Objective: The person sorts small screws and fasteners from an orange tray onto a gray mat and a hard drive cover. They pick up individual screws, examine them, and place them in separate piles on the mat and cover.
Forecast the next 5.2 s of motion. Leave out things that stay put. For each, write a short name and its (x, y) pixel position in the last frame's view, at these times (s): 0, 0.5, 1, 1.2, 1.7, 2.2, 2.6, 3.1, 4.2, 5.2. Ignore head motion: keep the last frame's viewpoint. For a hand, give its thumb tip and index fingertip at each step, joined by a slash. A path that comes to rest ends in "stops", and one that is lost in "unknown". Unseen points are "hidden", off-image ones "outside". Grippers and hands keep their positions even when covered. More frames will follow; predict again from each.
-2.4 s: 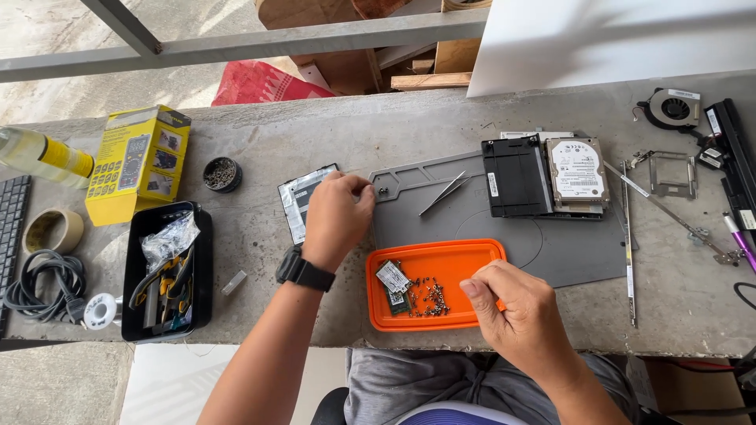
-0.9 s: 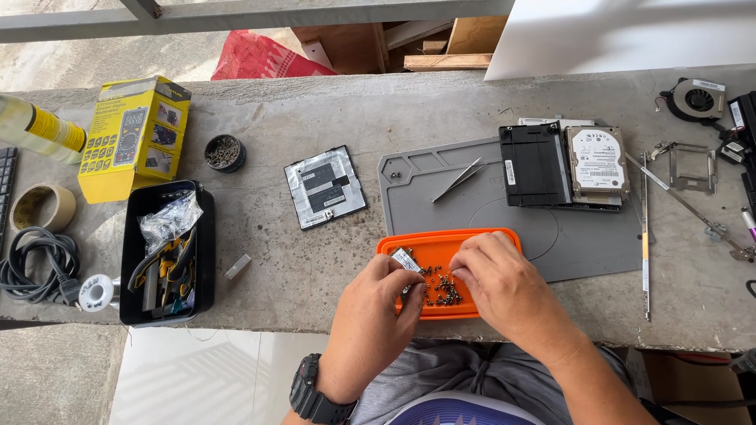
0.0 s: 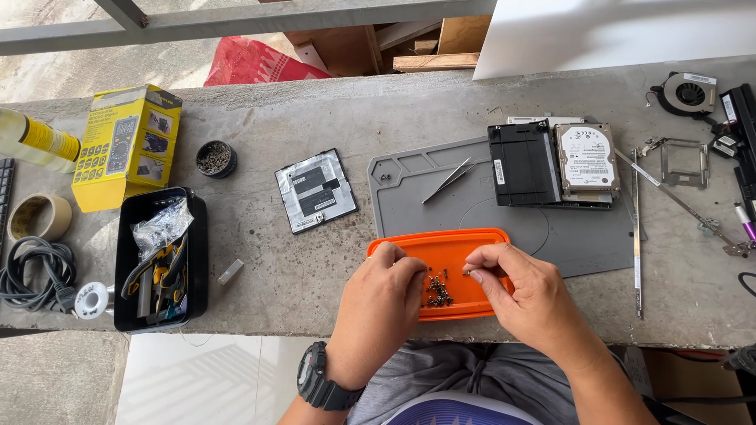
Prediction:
small metal screw: hidden hidden hidden hidden hidden hidden hidden (434, 281) (443, 281) (449, 290)
left hand: (420, 272)/(421, 276) (413, 277)/(415, 275) (404, 278)/(404, 276) (399, 279)/(399, 279) (401, 290)/(405, 291) (401, 293)/(404, 292) (420, 285)/(414, 290) (436, 287)/(433, 288) (435, 278)/(433, 296) (444, 284)/(445, 298)
right hand: (474, 273)/(471, 265) (468, 286)/(470, 283) (456, 289)/(456, 283) (454, 284)/(456, 281) (468, 286)/(462, 288) (462, 284)/(454, 282) (458, 286)/(456, 283) (470, 288)/(466, 276) (455, 290)/(451, 285) (457, 291)/(455, 291)

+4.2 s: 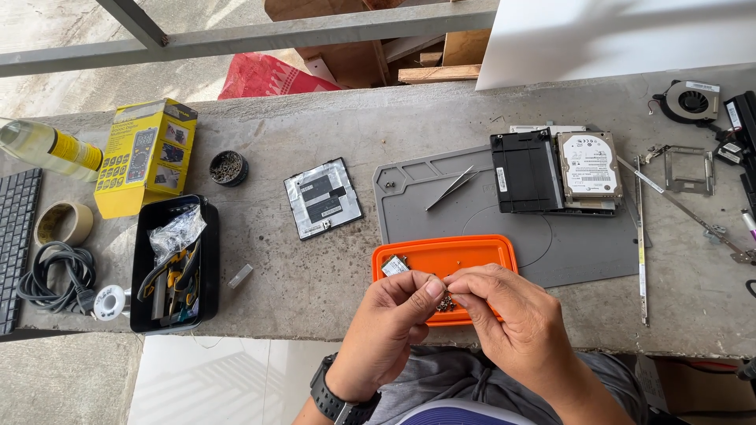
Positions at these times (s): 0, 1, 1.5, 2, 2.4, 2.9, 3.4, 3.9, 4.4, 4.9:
small metal screw: (445, 284) (451, 294) (455, 294) (454, 291) (459, 293) (454, 286) (457, 297) (388, 182) (389, 183) hidden
left hand: (437, 282)/(436, 300) (447, 288)/(448, 302) (451, 288)/(451, 304) (449, 284)/(448, 301) (458, 291)/(458, 303) (449, 289)/(450, 292) (451, 295)/(453, 301) (381, 186)/(380, 186) (384, 188)/(385, 177) (382, 283)/(387, 276)
right hand: (457, 294)/(452, 289) (459, 295)/(456, 294) (464, 290)/(467, 303) (476, 289)/(462, 283) (470, 289)/(465, 306) (474, 285)/(464, 273) (468, 296)/(468, 304) (459, 276)/(459, 284) (462, 282)/(459, 279) (455, 287)/(455, 287)

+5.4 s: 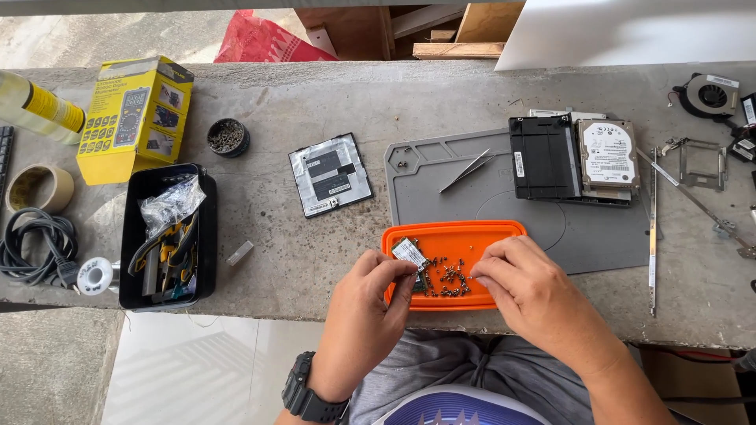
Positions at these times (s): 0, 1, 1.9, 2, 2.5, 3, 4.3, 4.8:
left hand: (411, 278)/(414, 271) (414, 279)/(416, 273) (432, 288)/(432, 289) (437, 291)/(434, 291) (431, 286)/(434, 283) (455, 290)/(450, 296) (435, 300)/(455, 280) (444, 290)/(441, 293)
right hand: (478, 279)/(476, 276) (469, 273)/(471, 273) (483, 284)/(478, 279) (486, 284)/(479, 279) (494, 279)/(487, 276) (492, 281)/(490, 277) stops

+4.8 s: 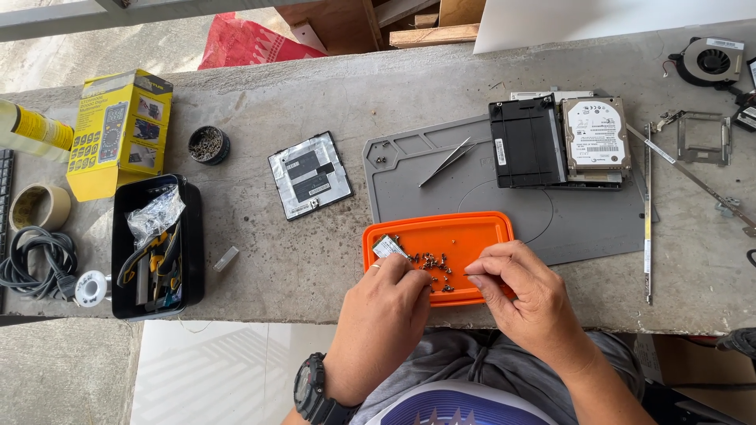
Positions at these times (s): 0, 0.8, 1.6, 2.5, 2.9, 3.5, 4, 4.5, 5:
small metal screw: hidden (434, 266) (430, 270) (437, 274) (441, 278) (446, 283) (445, 284) (440, 263) (374, 154)
left hand: (425, 287)/(423, 290) (430, 271)/(430, 273) (423, 270)/(421, 280) (430, 274)/(429, 283) (434, 275)/(435, 287) (450, 287)/(450, 290) (440, 282)/(440, 284) (433, 259)/(434, 261) (368, 153)/(372, 153)
right hand: (475, 275)/(472, 269) (471, 277)/(470, 272) (444, 282)/(441, 275) (446, 281)/(443, 278) (449, 279)/(450, 281) (453, 277)/(465, 307) (454, 283)/(452, 289) (462, 264)/(454, 293) (461, 279)/(462, 278)

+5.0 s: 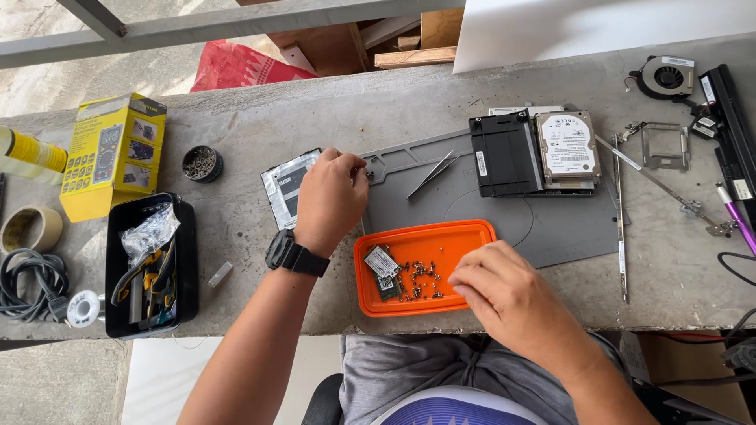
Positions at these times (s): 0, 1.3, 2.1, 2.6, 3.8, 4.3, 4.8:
left hand: (361, 169)/(365, 169) (435, 280)/(443, 279) (406, 276)/(406, 289) (356, 273)/(365, 285) (360, 277)/(366, 286) (379, 286)/(381, 297) (404, 284)/(401, 298)
right hand: (455, 287)/(456, 285) (449, 274)/(441, 276) (446, 278)/(437, 274) (442, 263)/(440, 257) (415, 264)/(419, 262) (403, 283)/(402, 282) (414, 288)/(413, 286)

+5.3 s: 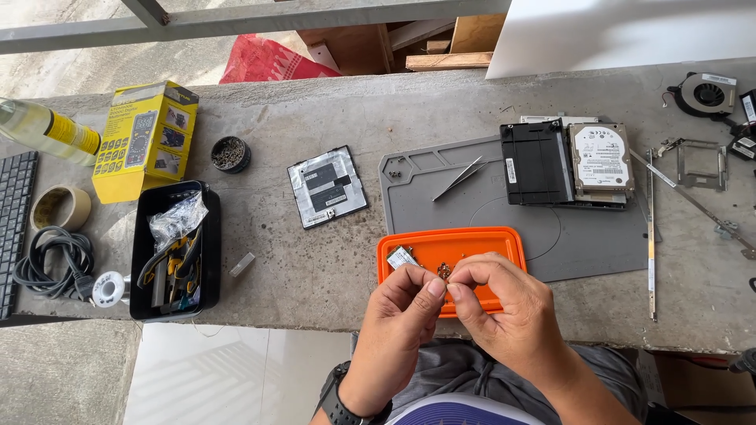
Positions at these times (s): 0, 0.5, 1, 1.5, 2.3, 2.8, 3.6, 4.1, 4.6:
small metal screw: (446, 283) (458, 285) (452, 286) (428, 239) hidden hidden hidden hidden hidden
left hand: (440, 281)/(438, 297) (456, 288)/(457, 294) (446, 286)/(446, 291) (428, 246)/(428, 252) (408, 256)/(403, 257) (408, 290)/(407, 287) (417, 287)/(425, 288) (431, 282)/(436, 287) (448, 286)/(447, 295)
right hand: (454, 284)/(456, 286) (468, 280)/(466, 290) (462, 286)/(458, 287) (482, 277)/(476, 297) (476, 270)/(473, 265) (454, 266)/(461, 272) (487, 263)/(489, 257) stops

